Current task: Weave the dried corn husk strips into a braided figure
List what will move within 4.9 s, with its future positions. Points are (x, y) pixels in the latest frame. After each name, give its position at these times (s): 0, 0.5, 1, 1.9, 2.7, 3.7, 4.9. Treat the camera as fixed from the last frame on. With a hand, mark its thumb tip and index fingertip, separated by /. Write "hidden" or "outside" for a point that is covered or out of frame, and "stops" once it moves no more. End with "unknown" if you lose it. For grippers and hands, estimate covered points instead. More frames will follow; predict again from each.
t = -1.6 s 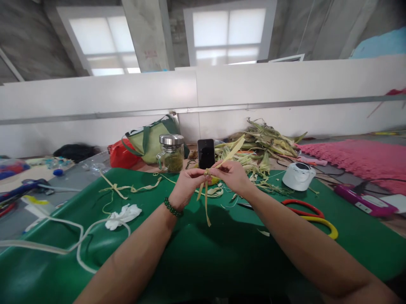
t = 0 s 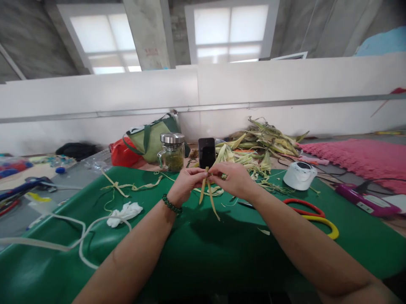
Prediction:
right hand: (211, 176)/(210, 176) (205, 181)/(205, 181) (207, 185)/(202, 186) (211, 169)/(216, 173) (211, 170)/(217, 176) (211, 170)/(217, 175) (220, 166)/(220, 165)

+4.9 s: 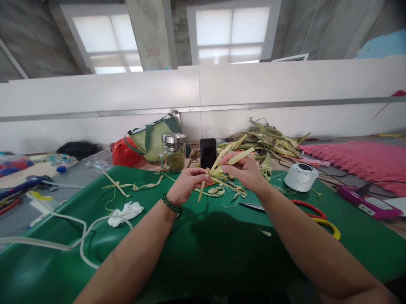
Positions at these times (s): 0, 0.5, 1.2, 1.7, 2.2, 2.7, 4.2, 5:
right hand: (222, 166)/(221, 166) (249, 138)/(242, 138) (224, 160)/(225, 171) (224, 161)/(224, 161) (226, 160)/(223, 156) (217, 167)/(219, 173) (228, 152)/(230, 159) (228, 151)/(226, 166)

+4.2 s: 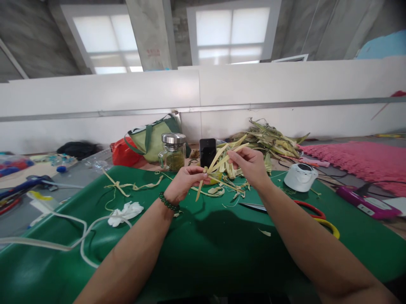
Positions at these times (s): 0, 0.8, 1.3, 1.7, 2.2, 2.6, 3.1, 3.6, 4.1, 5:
right hand: (228, 152)/(230, 159) (227, 151)/(226, 166) (220, 189)/(212, 186) (219, 196)/(215, 193) (210, 187)/(212, 186) (216, 172)/(219, 180) (207, 179)/(218, 176) (207, 182)/(214, 178) (212, 174)/(217, 173) (218, 167)/(224, 175)

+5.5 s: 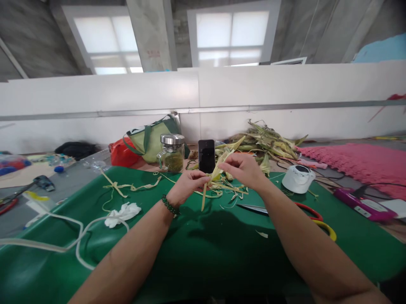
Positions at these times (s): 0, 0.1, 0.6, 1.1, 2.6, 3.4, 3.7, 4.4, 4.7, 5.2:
right hand: (216, 165)/(226, 173) (212, 173)/(221, 180) (211, 173)/(216, 180) (216, 188)/(210, 186) (222, 169)/(222, 165) (211, 185)/(219, 189) (214, 183)/(217, 186) (214, 186)/(221, 189) (212, 174)/(214, 176) (215, 166)/(220, 176)

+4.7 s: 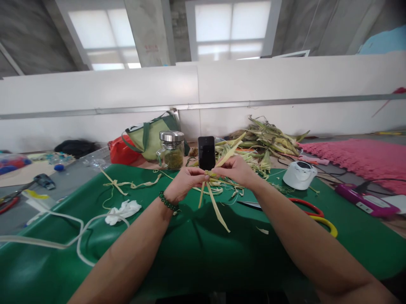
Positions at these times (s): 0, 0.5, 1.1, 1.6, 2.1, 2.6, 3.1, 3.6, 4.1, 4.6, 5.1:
right hand: (212, 171)/(214, 174) (215, 163)/(220, 173) (222, 174)/(218, 168) (214, 181)/(208, 174) (210, 174)/(210, 173) (211, 172)/(212, 174) (211, 170)/(212, 173) (209, 173)/(213, 178) (210, 171)/(214, 176) (210, 171)/(214, 176) (210, 179)/(215, 176)

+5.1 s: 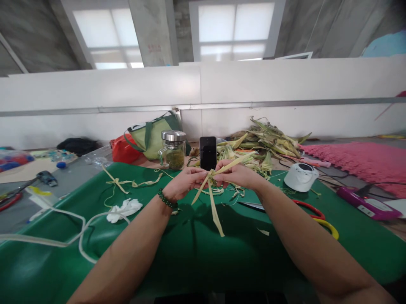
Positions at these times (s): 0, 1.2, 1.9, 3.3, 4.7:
left hand: (213, 173)/(211, 177) (213, 186)/(213, 181) (214, 182)/(212, 182) (214, 178)/(208, 178) (211, 170)/(205, 171)
right hand: (212, 179)/(217, 176) (209, 182)/(207, 169) (212, 183)/(206, 175) (216, 164)/(221, 173) (209, 180)/(203, 181)

